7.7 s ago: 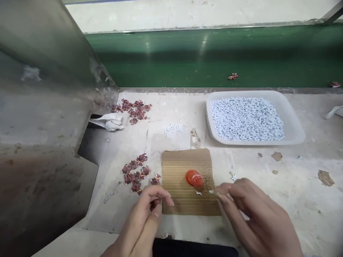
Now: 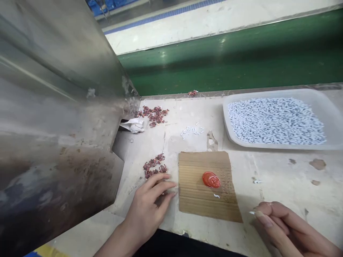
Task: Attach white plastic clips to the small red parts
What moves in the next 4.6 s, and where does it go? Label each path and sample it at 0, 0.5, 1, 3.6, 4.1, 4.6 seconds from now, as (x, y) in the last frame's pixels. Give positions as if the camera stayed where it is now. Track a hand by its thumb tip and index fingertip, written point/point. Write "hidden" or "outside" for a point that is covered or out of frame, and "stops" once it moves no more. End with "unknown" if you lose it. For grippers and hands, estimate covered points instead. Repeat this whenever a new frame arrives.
white plastic clip: hidden hidden (240, 211) (207, 251) (211, 250) hidden
small red part: hidden (183, 209) (200, 217) (221, 245) (224, 250) (207, 171)
left hand: (169, 193)/(177, 188) (181, 205)/(184, 208) (200, 206)/(202, 208) outside/(232, 246) outside/(236, 254) (216, 167)/(213, 164)

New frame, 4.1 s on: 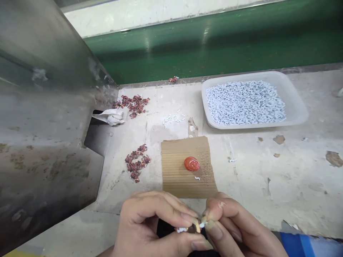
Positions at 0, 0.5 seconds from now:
small red part: (193, 228) (181, 155)
left hand: (206, 244)/(200, 230) (191, 150)/(187, 147)

